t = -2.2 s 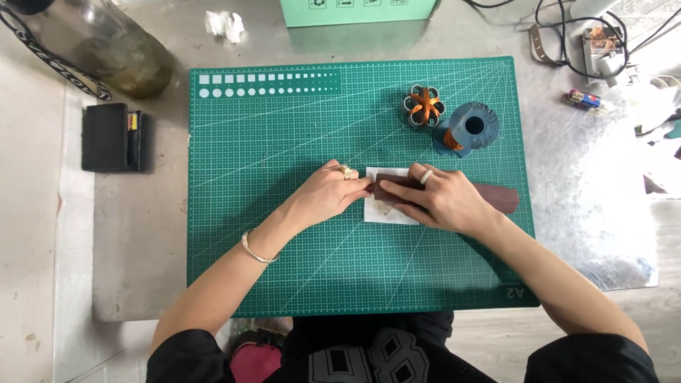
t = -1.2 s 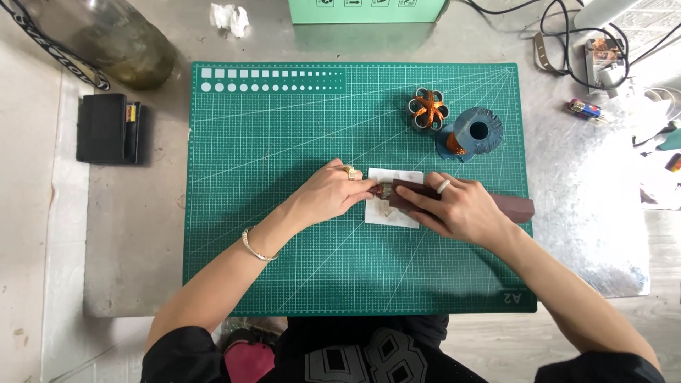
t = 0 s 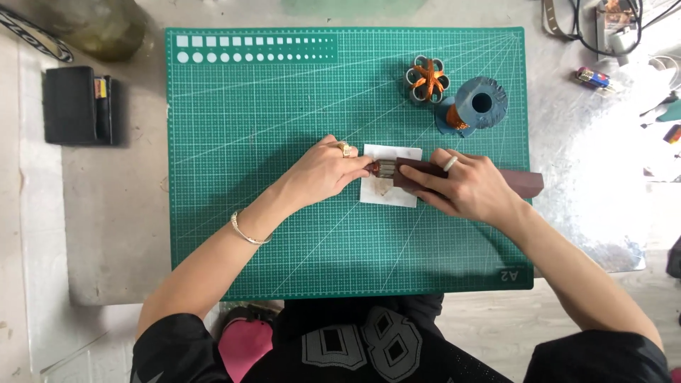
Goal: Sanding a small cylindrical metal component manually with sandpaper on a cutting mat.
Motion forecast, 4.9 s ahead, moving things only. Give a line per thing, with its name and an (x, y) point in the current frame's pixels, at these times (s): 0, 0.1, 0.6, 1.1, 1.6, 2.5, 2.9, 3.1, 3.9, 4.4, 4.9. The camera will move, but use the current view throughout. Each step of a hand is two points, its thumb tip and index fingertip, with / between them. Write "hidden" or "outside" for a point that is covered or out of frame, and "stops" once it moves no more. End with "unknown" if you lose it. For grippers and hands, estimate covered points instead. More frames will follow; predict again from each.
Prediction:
dark red folded sandpaper strip: (468, 179) (459, 175) (455, 177) (456, 179) (461, 182) (452, 181) (480, 191) (487, 193) (462, 178) (468, 177) (455, 175)
right hand: (419, 192)/(404, 174) (406, 191)/(394, 171) (403, 190)/(391, 173) (406, 193)/(392, 178) (408, 194)/(396, 175) (399, 196)/(387, 176) (426, 202)/(416, 185) (436, 202)/(427, 184) (412, 189)/(400, 172) (418, 188)/(405, 170) (401, 185)/(389, 167)

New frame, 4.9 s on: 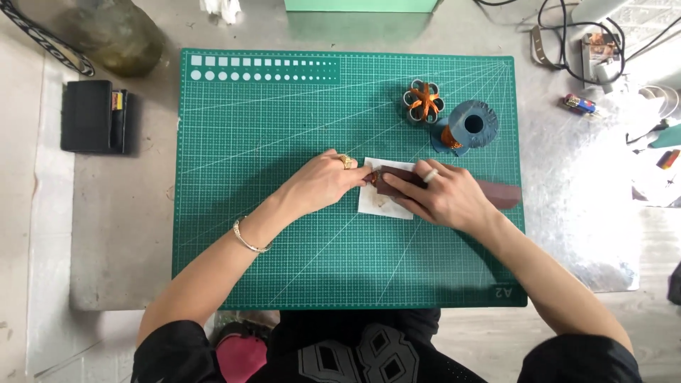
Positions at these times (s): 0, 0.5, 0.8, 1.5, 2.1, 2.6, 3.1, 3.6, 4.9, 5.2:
dark red folded sandpaper strip: (449, 189) (449, 190) (460, 193) (460, 197) (461, 199) (459, 197) (450, 192) (452, 186) (447, 180) (457, 186)
right hand: (398, 198)/(386, 181) (399, 200)/(386, 182) (411, 202)/(399, 182) (412, 206)/(400, 189) (414, 208)/(401, 191) (412, 208)/(400, 189) (401, 205)/(389, 189) (402, 205)/(387, 187) (398, 195)/(384, 181) (406, 200)/(392, 186)

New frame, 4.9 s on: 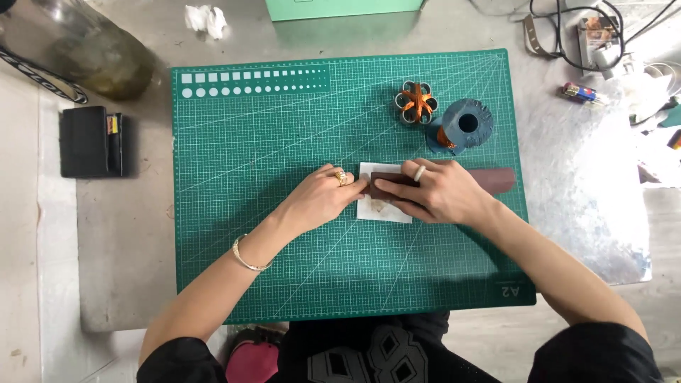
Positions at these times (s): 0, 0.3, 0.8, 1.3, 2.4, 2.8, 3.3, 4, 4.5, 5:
right hand: (394, 202)/(379, 188) (402, 206)/(388, 192) (397, 206)/(382, 190) (393, 206)/(376, 192) (401, 205)/(388, 190) (398, 206)/(382, 189) (400, 205)/(384, 187) (402, 203)/(390, 186) (398, 205)/(385, 189) (407, 207)/(393, 191)

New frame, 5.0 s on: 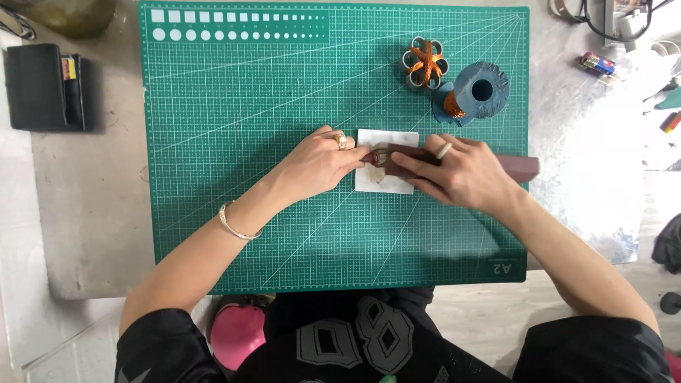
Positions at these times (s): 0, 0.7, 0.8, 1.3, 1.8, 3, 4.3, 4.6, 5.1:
dark red folded sandpaper strip: (462, 165) (458, 164) (449, 162) (455, 161) (468, 165) (492, 177) (508, 169) (466, 165) (460, 147)
small cylindrical metal motor rotor: (382, 156) (381, 156) (374, 156) (377, 153) (387, 156) (398, 167) (398, 168) (396, 173) (394, 175)
left hand: (364, 164)/(367, 154) (361, 162)/(365, 152) (362, 160)/(367, 151) (362, 160)/(367, 149) (365, 159)/(368, 150) (367, 167)/(370, 156) (366, 172)/(367, 163) (366, 178)/(369, 168) (361, 174)/(365, 166)
right hand: (411, 181)/(396, 162) (406, 182)/(394, 160) (395, 179)/(384, 159) (406, 177)/(393, 158) (415, 173)/(402, 154) (439, 172)/(432, 149) (505, 141)/(473, 147) (414, 163)/(407, 145) (406, 159)/(399, 151)

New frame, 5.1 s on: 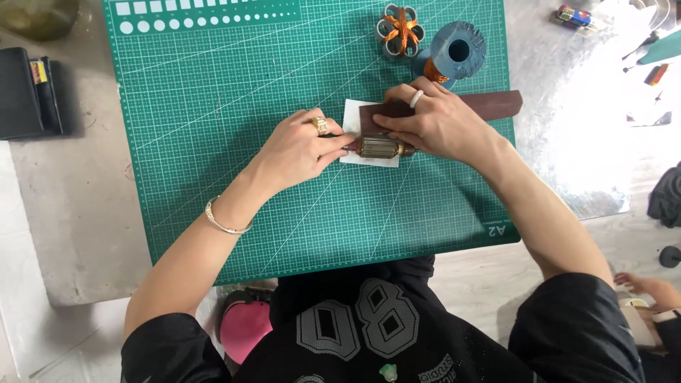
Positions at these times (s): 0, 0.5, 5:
dark red folded sandpaper strip: (441, 112) (437, 114) (470, 132)

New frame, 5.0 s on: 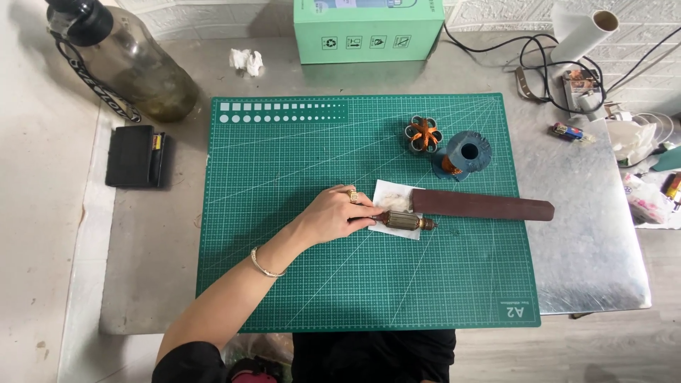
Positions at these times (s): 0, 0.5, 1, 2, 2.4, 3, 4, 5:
dark red folded sandpaper strip: (482, 206) (482, 206) (482, 206) (486, 195) (496, 215) (470, 216) (456, 212) (467, 215)
small cylindrical metal motor rotor: (403, 220) (405, 222) (404, 221) (405, 218) (404, 214) (397, 207) (384, 208) (395, 211)

